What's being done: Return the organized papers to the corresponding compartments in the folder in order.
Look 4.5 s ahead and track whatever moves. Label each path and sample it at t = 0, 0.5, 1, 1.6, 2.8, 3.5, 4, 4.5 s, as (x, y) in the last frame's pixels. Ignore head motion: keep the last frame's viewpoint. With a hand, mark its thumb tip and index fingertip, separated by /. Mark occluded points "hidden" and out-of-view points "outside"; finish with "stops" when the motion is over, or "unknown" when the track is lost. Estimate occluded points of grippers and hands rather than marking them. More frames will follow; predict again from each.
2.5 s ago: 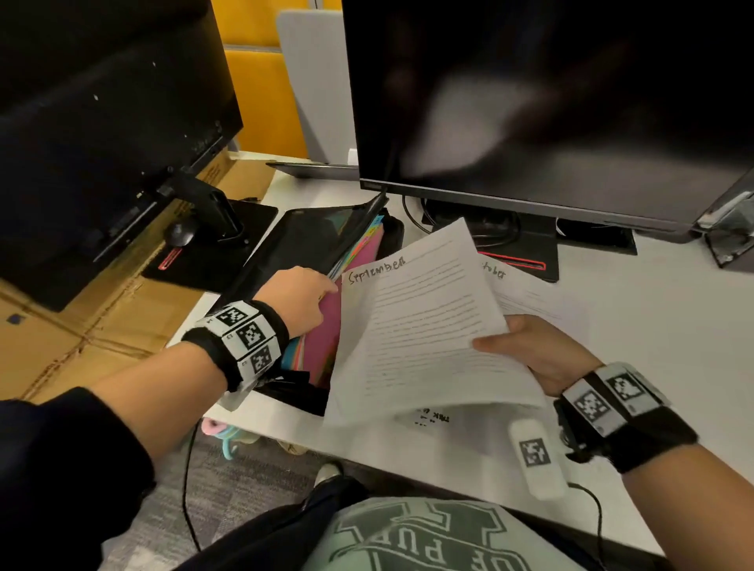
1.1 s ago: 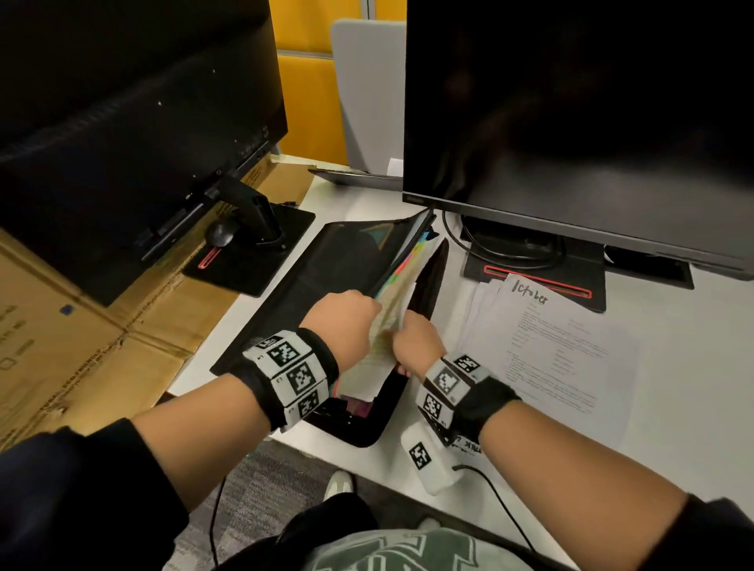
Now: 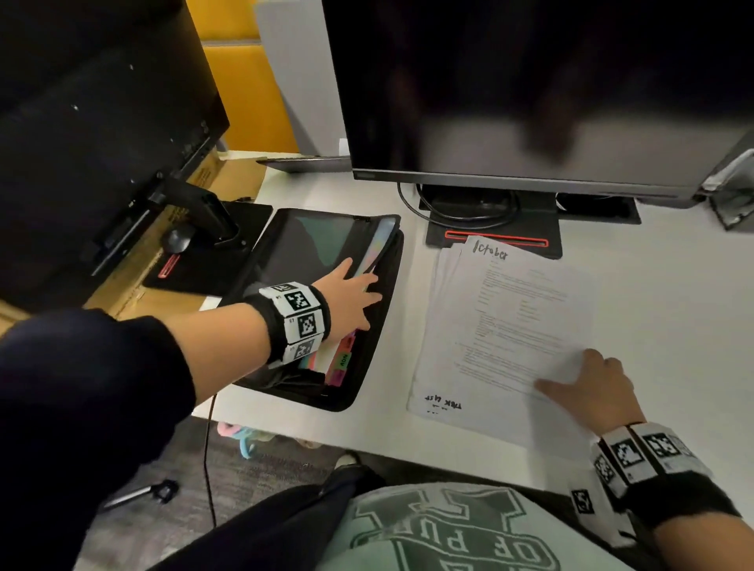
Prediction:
black expanding file folder: (318, 300) (319, 298) (311, 297) (304, 300) stops
papers labeled October: (507, 341) (507, 343) (501, 344) (497, 352) (487, 357) (479, 342) (494, 347) (496, 371)
left hand: (339, 331)/(372, 326) (346, 304)/(341, 304) (334, 314)/(352, 288) (326, 315)/(346, 284) (328, 309)/(348, 281) (332, 310)/(351, 281) (331, 307)/(350, 279) (330, 305)/(347, 274)
right hand: (537, 384)/(585, 361) (537, 391)/(588, 357) (565, 378)/(566, 377) (542, 368)/(551, 359) (549, 373)/(550, 352) (517, 337)/(560, 312) (547, 331)/(554, 340) (545, 374)/(539, 359)

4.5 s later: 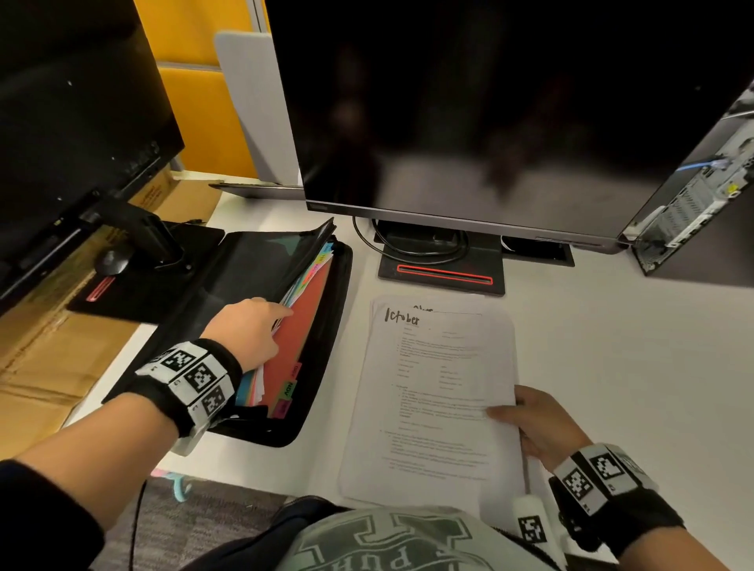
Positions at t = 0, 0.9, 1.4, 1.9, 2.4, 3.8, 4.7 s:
black expanding file folder: (245, 330) (226, 331) (227, 326) (231, 328) (239, 325) (243, 321) (246, 323)
papers labeled October: (438, 407) (364, 331) (319, 341) (281, 368) hidden hidden hidden
papers labeled November: hidden (400, 368) (400, 368) (400, 368) (400, 368) (400, 368) (409, 395)
left hand: (272, 337)/(292, 305) (255, 344)/(283, 308) (258, 341)/(292, 306) (262, 332)/(293, 296) (278, 337)/(315, 324) (277, 332)/(283, 317) (263, 331)/(291, 301)
right hand: (484, 411)/(479, 395) (412, 333)/(406, 322) (349, 339)/(354, 323) (286, 322)/(291, 318) (394, 377)/(390, 380) (458, 407)/(518, 383) (469, 409)/(502, 403)

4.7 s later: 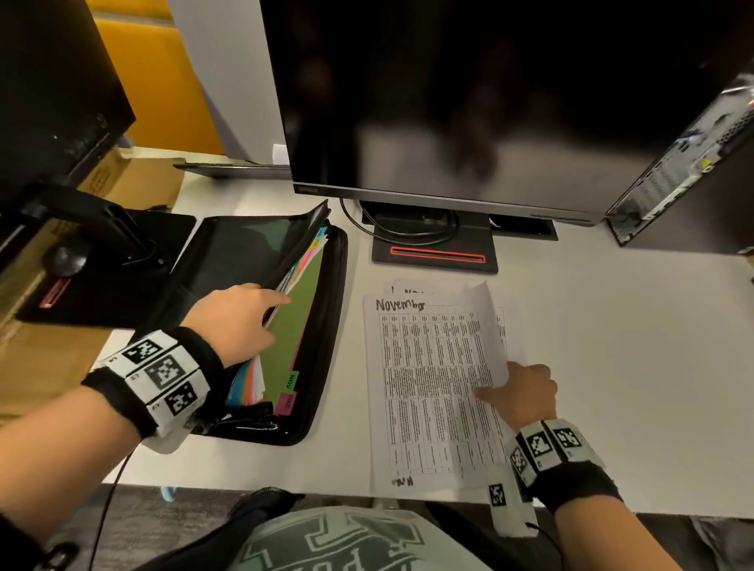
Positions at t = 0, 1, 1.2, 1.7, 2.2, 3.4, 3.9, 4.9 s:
papers labeled November: (438, 389) (439, 390) (436, 391) (435, 389) (437, 401) (428, 403) (429, 400) (425, 409)
right hand: (475, 388)/(504, 378) (495, 373)/(507, 373) (470, 370)/(506, 350) (463, 380)/(509, 351) (508, 349)/(506, 363) (498, 368)/(496, 363) (502, 374)/(489, 353) (472, 375)/(486, 345)

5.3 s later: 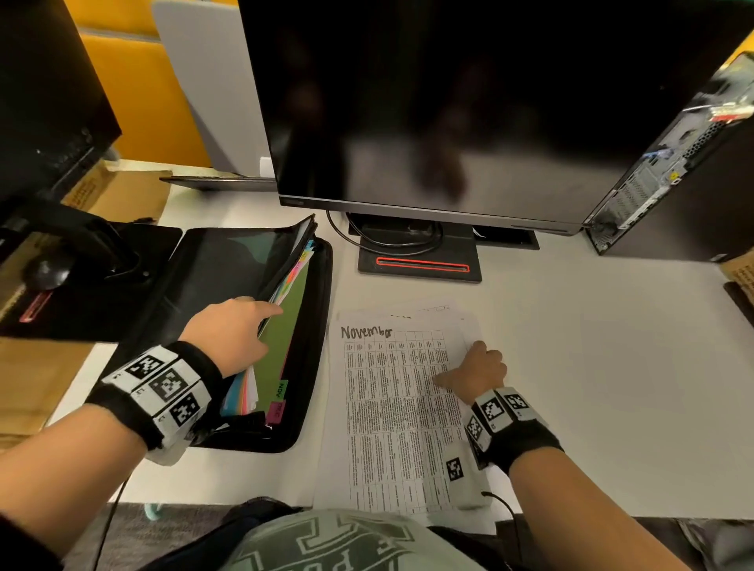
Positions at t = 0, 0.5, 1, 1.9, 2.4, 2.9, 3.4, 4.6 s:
black expanding file folder: (225, 333) (225, 334) (226, 331) (217, 341) (225, 338) (209, 342) stops
papers labeled November: (401, 418) (404, 416) (435, 352) (377, 368) (394, 318) (348, 346) (344, 361) (284, 337)
right hand: (433, 380)/(474, 353) (446, 382)/(456, 385) (473, 344)/(471, 328) (408, 374)/(410, 359) (410, 348)/(421, 325) (376, 360)/(383, 336) (374, 378)/(376, 350) (294, 338)/(288, 340)

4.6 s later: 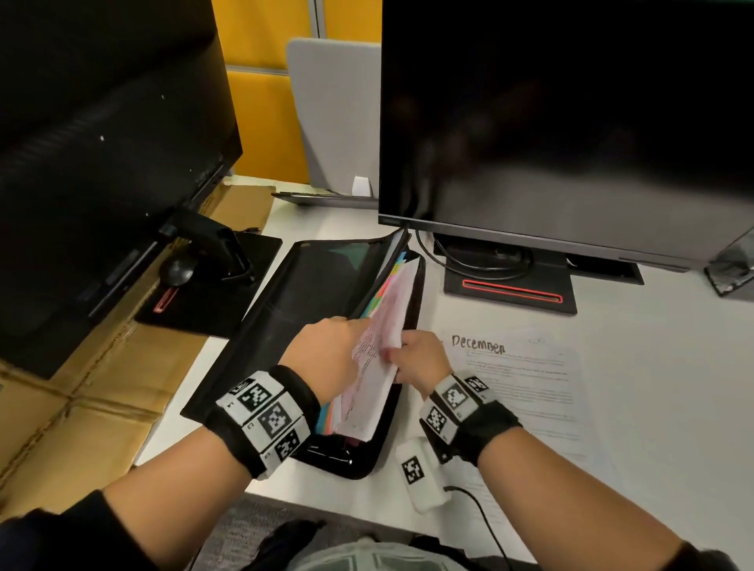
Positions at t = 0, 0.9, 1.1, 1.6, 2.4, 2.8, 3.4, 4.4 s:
black expanding file folder: (316, 346) (325, 344) (330, 344) (333, 341) (336, 345) (333, 351) (336, 355) (339, 344)
papers labeled December: (528, 412) (528, 412) (582, 460) (598, 450) (561, 436) (538, 440) (543, 449) (571, 418)
left hand: (356, 348)/(375, 322) (372, 386)/(375, 382) (379, 383)/(375, 376) (381, 352)/(365, 352) (363, 363)/(371, 360) (352, 398)/(371, 413) (347, 402)/(358, 418) (355, 356)/(332, 371)
right hand: (386, 353)/(381, 354) (538, 445)/(603, 428) (554, 446)/(600, 436) (561, 447)/(560, 425) (569, 430)/(566, 412) (556, 432)/(561, 421) (554, 436)/(556, 424) (577, 408)/(560, 366)

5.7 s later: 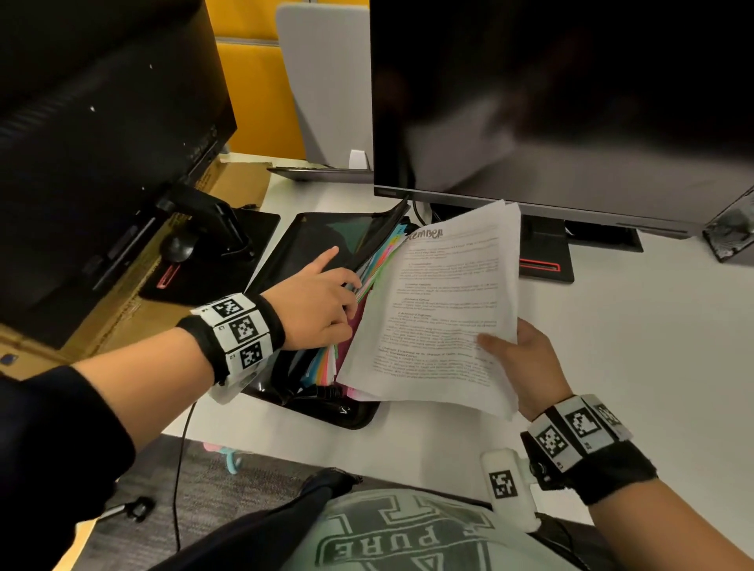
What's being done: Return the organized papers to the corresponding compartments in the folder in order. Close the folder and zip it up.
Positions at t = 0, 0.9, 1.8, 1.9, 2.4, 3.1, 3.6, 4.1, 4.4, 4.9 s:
black expanding file folder: (323, 311) (321, 318) (320, 319) (319, 319) (325, 319) (326, 319) (328, 324) (336, 320) (341, 314) (337, 340)
papers labeled December: (442, 312) (454, 293) (423, 351) (420, 355) (376, 333) (362, 339) hidden hidden hidden hidden
left hand: (355, 324)/(337, 341) (345, 325)/(326, 344) (349, 332)/(327, 348) (352, 333)/(329, 349) (360, 329)/(333, 339) (367, 338)/(344, 349) (327, 318)/(350, 299) (289, 392)/(286, 365) (299, 368)/(302, 363) (285, 386)/(289, 389)
right hand: (478, 336)/(477, 317) (497, 323)/(491, 312) (444, 380)/(442, 352) (436, 384)/(433, 357) (382, 325)/(379, 314) (369, 318)/(367, 316) (453, 391)/(449, 383) (418, 396)/(413, 388) (408, 397)/(411, 405) (445, 294)/(440, 288)

